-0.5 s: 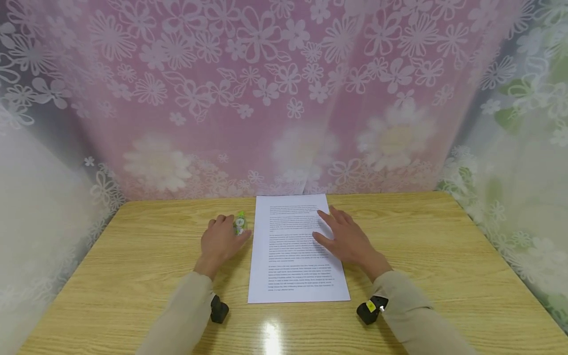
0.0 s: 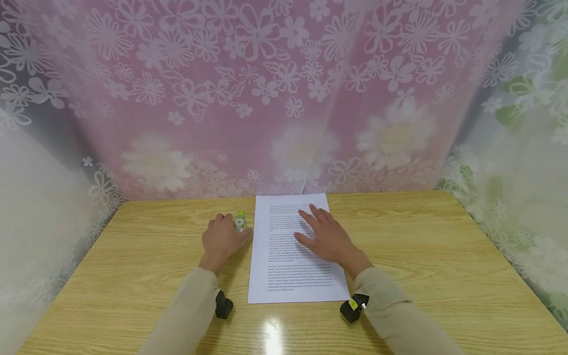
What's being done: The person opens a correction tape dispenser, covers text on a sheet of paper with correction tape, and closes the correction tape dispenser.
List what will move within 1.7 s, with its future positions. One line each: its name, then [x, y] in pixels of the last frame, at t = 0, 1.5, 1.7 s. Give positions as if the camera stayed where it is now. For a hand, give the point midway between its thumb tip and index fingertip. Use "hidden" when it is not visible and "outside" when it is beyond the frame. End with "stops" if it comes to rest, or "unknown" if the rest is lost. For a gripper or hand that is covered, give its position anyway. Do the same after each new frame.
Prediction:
right hand: [304, 223] [291, 229] [291, 229]

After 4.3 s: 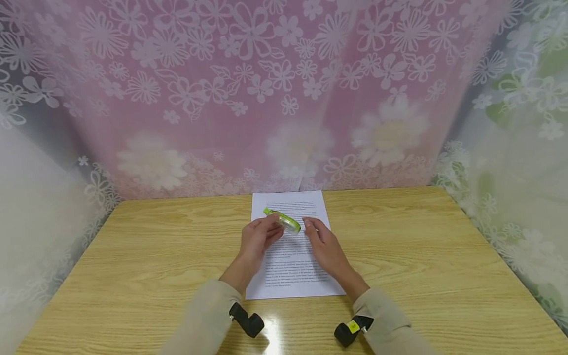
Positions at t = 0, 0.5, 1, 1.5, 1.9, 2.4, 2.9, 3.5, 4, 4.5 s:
green correction tape dispenser: [286, 221] [291, 222] [293, 224] [296, 226] [300, 226] [308, 223] [307, 226] stops
left hand: [284, 217] [289, 220] [293, 222] [297, 225] [302, 229] [290, 225] [294, 230] [297, 231] [297, 235] [295, 240]
right hand: [310, 219] [309, 220] [308, 224] [311, 222] [312, 219] [322, 217] [318, 218] stops

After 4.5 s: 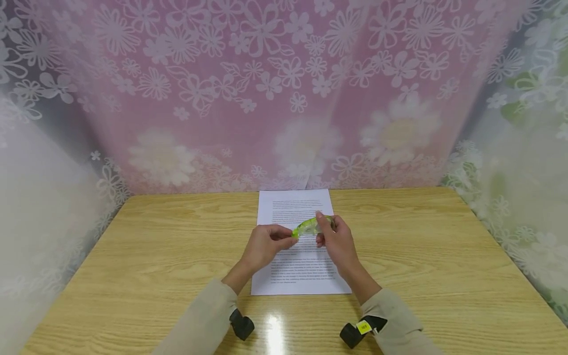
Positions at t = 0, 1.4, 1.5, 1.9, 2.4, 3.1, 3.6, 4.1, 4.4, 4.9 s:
green correction tape dispenser: [311, 227] [313, 229] [313, 229] [313, 230] [313, 231] [318, 228] [321, 230] [322, 232] [324, 232] [326, 230]
left hand: [302, 238] [309, 238] [310, 238] [310, 240] [311, 241] [285, 223] [273, 219] stops
right hand: [325, 218] [326, 221] [326, 222] [326, 223] [326, 223] [332, 220] [334, 222] [335, 224] [339, 223] [340, 223]

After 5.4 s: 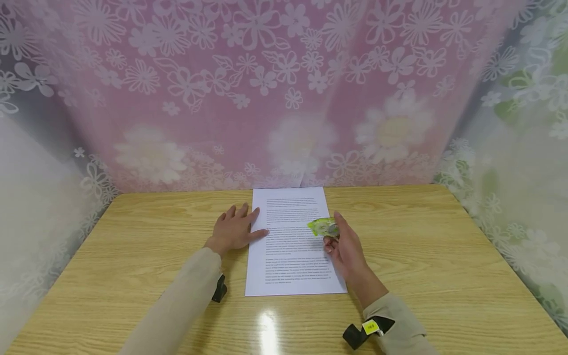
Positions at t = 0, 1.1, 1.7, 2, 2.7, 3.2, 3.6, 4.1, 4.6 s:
green correction tape dispenser: [325, 227] [307, 196] [285, 198] stops
right hand: [337, 216] [308, 189] [287, 192] [287, 194] [285, 197] stops

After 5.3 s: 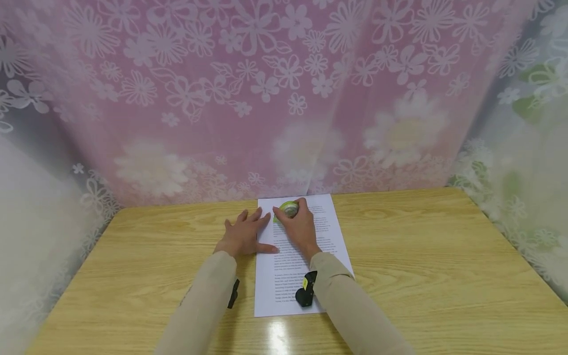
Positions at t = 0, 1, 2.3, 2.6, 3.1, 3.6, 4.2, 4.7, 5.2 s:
green correction tape dispenser: [288, 210] [287, 210] [288, 210] [291, 210] [293, 209] [294, 210] [297, 208] stops
right hand: [288, 206] [289, 206] [290, 206] [293, 205] [296, 205] [297, 206] [301, 204] stops

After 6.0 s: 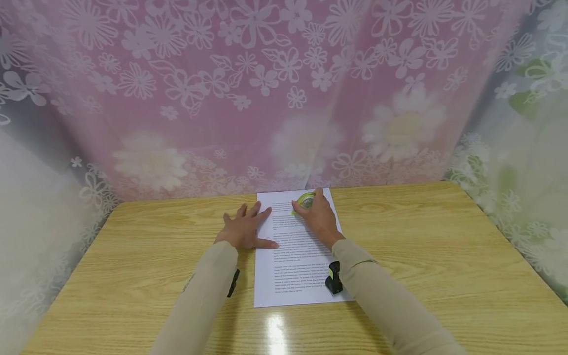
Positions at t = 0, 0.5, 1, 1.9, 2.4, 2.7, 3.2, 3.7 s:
green correction tape dispenser: [305, 202] [308, 202] [311, 202] [317, 202] [320, 201] [321, 201] [325, 201] [327, 201]
right hand: [308, 199] [311, 199] [314, 199] [319, 197] [322, 197] [323, 197] [326, 197] [329, 196]

